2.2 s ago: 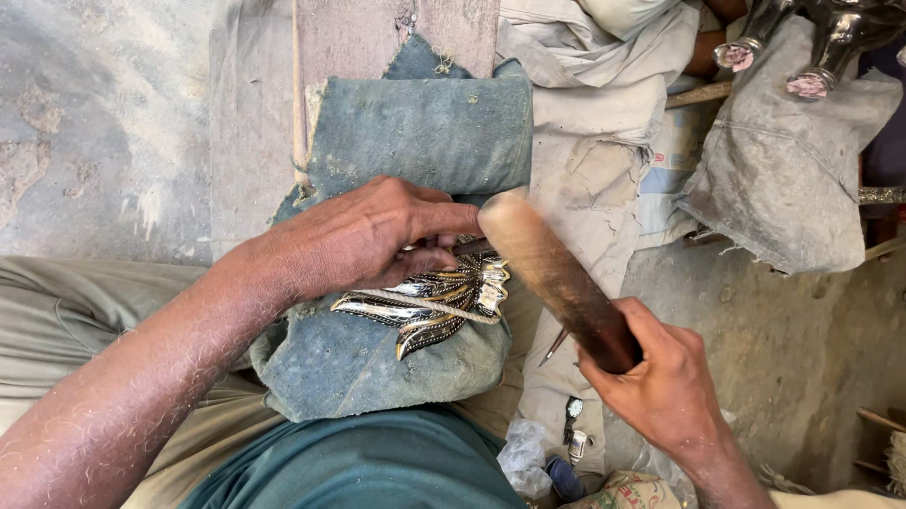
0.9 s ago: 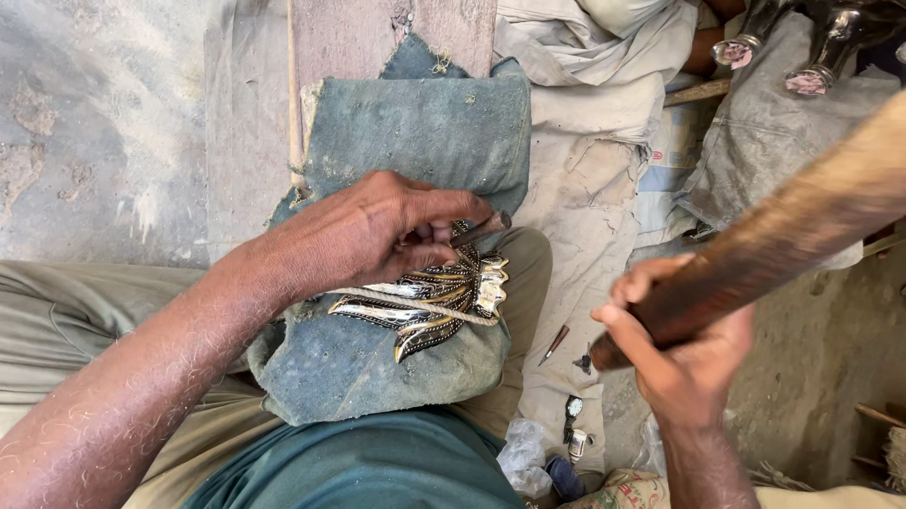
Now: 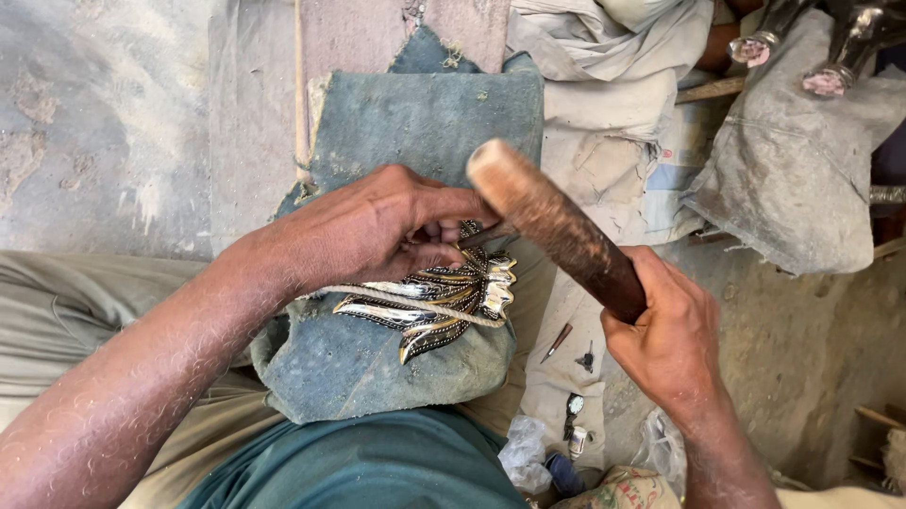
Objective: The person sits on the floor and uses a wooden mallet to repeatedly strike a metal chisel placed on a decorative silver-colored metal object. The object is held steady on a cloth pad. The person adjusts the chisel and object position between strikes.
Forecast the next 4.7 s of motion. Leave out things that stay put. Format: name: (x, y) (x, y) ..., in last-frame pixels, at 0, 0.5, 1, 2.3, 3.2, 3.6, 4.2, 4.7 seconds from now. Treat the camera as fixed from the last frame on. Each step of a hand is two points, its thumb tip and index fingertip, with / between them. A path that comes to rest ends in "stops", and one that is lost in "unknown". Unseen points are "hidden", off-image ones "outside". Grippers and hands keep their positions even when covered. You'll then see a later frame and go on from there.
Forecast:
wooden mallet stick: (562, 235) (612, 269) (740, 233) (586, 256) (678, 245) (664, 249) (728, 244) (611, 244)
metal chisel: (484, 235) (482, 235) (492, 210) (493, 234) (501, 237) (499, 235) (502, 220) (498, 217)
left hand: (459, 270)/(505, 225) (452, 266)/(499, 227) (467, 254)/(485, 209) (472, 261)/(505, 221) (480, 261)/(518, 222) (475, 260)/(518, 224) (471, 255)/(506, 212) (475, 250)/(507, 207)
right hand: (597, 292)/(605, 252) (627, 325)/(645, 287) (621, 313)/(649, 286) (602, 309)/(615, 277) (604, 304)/(617, 278) (605, 297)/(618, 276) (615, 304)/(632, 290) (630, 303)/(640, 268)

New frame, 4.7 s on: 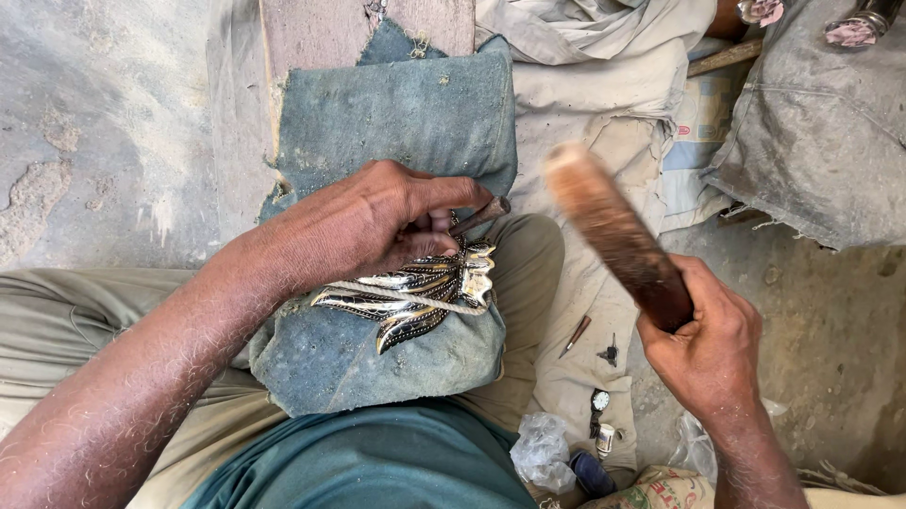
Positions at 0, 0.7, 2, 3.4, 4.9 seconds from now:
wooden mallet stick: (623, 240) (592, 259) (612, 257) (735, 268) (569, 123)
metal chisel: (480, 216) (482, 220) (486, 225) (429, 188) (424, 174)
left hand: (459, 252)/(489, 205) (456, 258)/(494, 210) (457, 264)/(493, 218) (415, 240)/(435, 185) (421, 224)/(419, 172)
right hand: (647, 304)/(656, 265) (625, 307)/(626, 271) (631, 316)/(634, 284) (637, 315)/(678, 277) (640, 209)/(611, 126)

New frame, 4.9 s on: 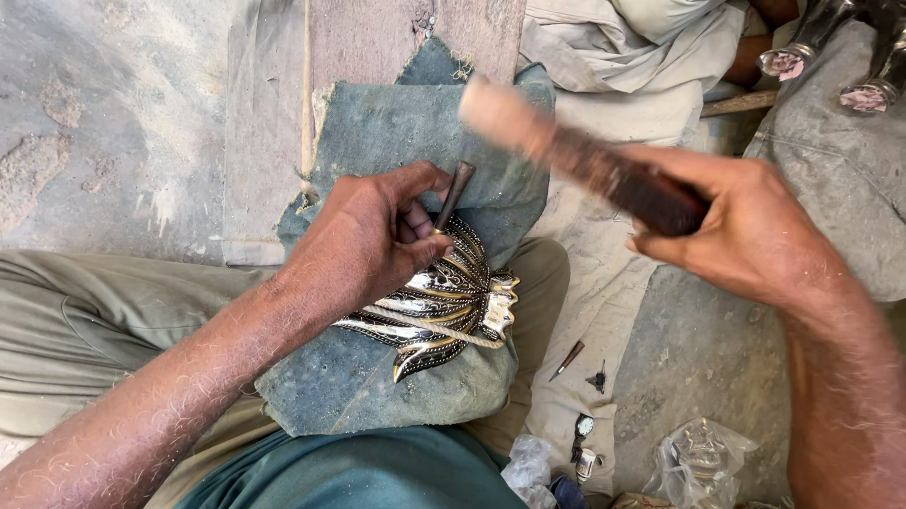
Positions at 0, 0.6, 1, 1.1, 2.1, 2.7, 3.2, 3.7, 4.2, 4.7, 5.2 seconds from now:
wooden mallet stick: (587, 160) (597, 172) (587, 175) (649, 132) (558, 188) (655, 132) (622, 119) (574, 165) (667, 222) (616, 238) (787, 255)
metal chisel: (453, 197) (458, 199) (456, 196) (456, 199) (460, 206) (466, 210) (464, 212) (467, 216) (471, 222) (476, 225) (458, 201)
left hand: (445, 245)/(447, 194) (448, 247)/(452, 199) (447, 244)/(455, 193) (448, 250)/(452, 199) (449, 255)/(458, 202) (450, 258)/(461, 208) (450, 258)/(468, 204) (450, 264)/(471, 210) (454, 268)/(474, 220) (453, 269)/(480, 218) (454, 252)/(442, 214)
right hand: (646, 246)/(626, 168) (641, 251)/(627, 172) (643, 247)/(629, 176) (630, 243)/(626, 182) (606, 257)/(600, 175) (591, 231)/(606, 157) (570, 209)/(584, 146) (596, 261)/(621, 190) (635, 308)/(663, 249) (637, 311)/(672, 265) (673, 289)/(715, 250)

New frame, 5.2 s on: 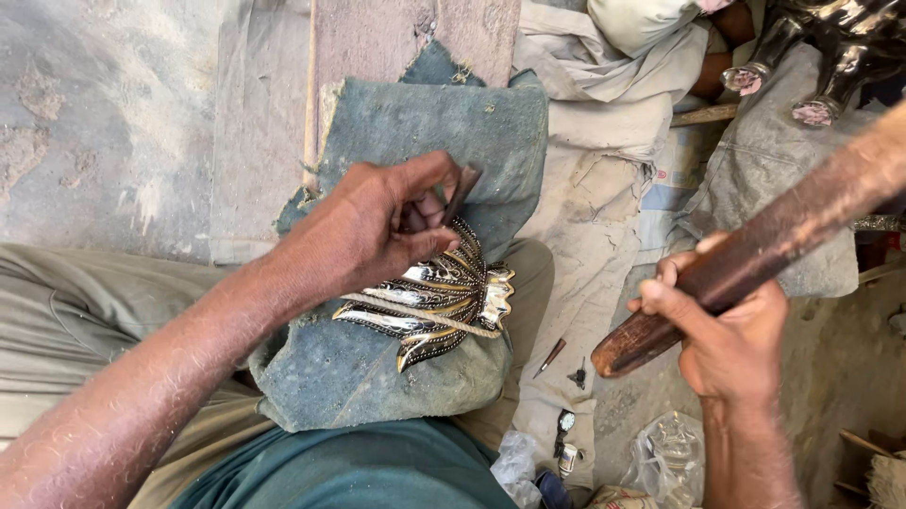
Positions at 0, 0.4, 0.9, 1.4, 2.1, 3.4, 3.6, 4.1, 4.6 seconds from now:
wooden mallet stick: (757, 247) (666, 156) (690, 142) (742, 177) (630, 167) (614, 186) (662, 177) (598, 192) (710, 149)
metal chisel: (459, 197) (459, 201) (464, 206) (433, 171) (442, 198) (450, 207) (450, 203) (449, 204) (444, 208)
left hand: (455, 245)/(444, 208) (451, 244)/(448, 207) (451, 248)/(459, 208) (443, 231)/(430, 202) (437, 245)/(445, 191) (437, 253)/(453, 197) (438, 248)/(458, 187) (435, 253)/(448, 196) (432, 251)/(451, 192)
right hand: (657, 281)/(694, 243) (644, 272)/(670, 191) (657, 268)/(669, 205) (680, 265)/(724, 194) (632, 284)/(644, 187) (623, 276)/(629, 201) (628, 279)/(636, 212) (624, 278)/(629, 189) (624, 270)/(655, 203)

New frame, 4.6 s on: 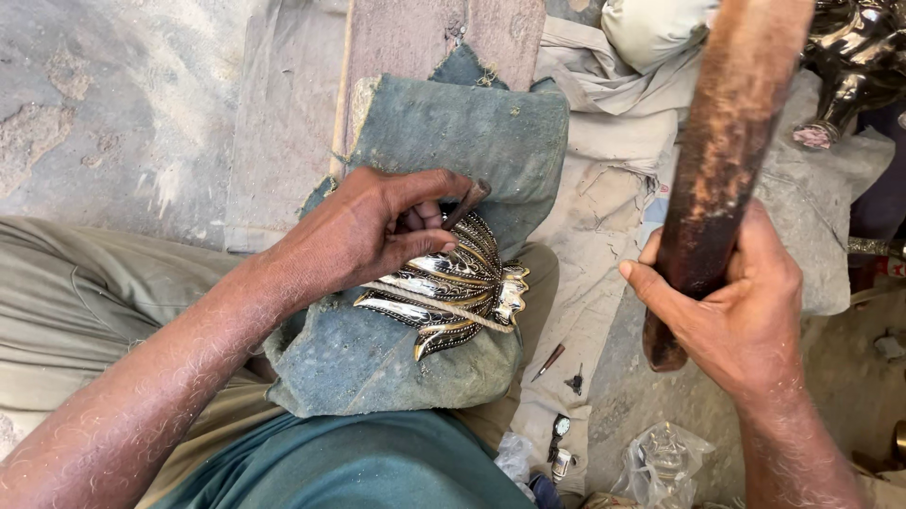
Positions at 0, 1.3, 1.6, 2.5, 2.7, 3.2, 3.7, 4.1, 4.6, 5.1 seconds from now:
wooden mallet stick: (722, 163) (693, 199) (577, 268) (595, 254) (759, 194) (715, 290) (672, 378) (651, 403) (514, 353) (702, 287)
metal chisel: (466, 206) (463, 222) (451, 229) (480, 227) (479, 215) (514, 243) (517, 256) (517, 275) (371, 124) (507, 212)
left hand: (453, 248)/(474, 191) (448, 260)/(469, 210) (445, 259)/(467, 214) (476, 257)/(480, 223) (469, 256)/(478, 215) (487, 273)/(524, 240) (487, 278)/(531, 250) (495, 284)/(532, 276) (395, 178)/(392, 143) (491, 248)/(512, 207)
right hand: (635, 275)/(666, 212) (637, 297)/(669, 243) (619, 318)/(642, 257) (637, 308)/(660, 298) (650, 299)/(669, 289) (608, 350)/(637, 323) (565, 380)/(602, 361) (533, 372)/(551, 370) (493, 348)/(501, 338) (606, 342)/(637, 302)

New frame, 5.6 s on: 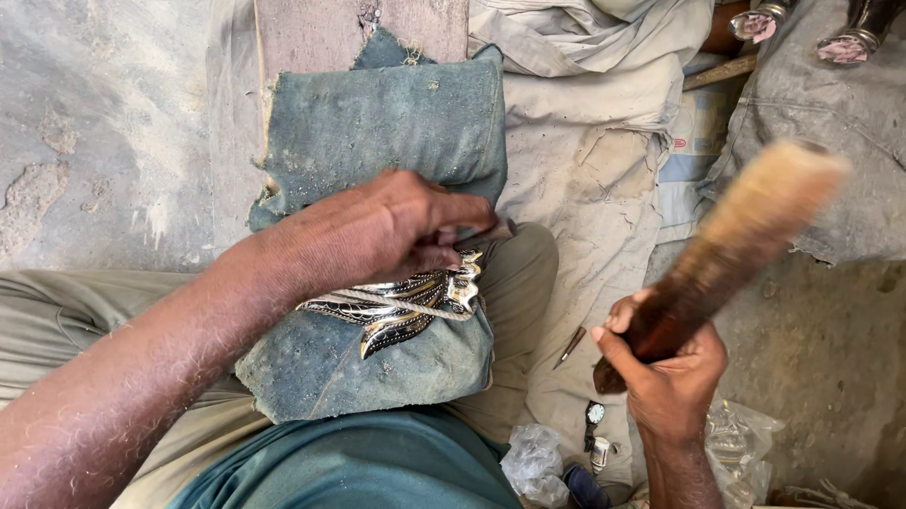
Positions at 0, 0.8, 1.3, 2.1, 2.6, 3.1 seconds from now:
wooden mallet stick: (718, 264) (673, 283) (599, 286) (595, 294) (570, 123) (513, 140)
metal chisel: (484, 236) (490, 250) (490, 250) (404, 184) (413, 186) (412, 185)
left hand: (467, 267)/(494, 227) (466, 281)/(515, 237) (460, 281)/(515, 237) (417, 230)/(402, 191) (418, 229)/(405, 179) (420, 230)/(409, 183)
right hand: (600, 334)/(633, 302) (600, 334)/(615, 306) (595, 332)/(604, 303) (571, 327)/(580, 298) (637, 204)/(645, 124) (593, 220)/(578, 140)

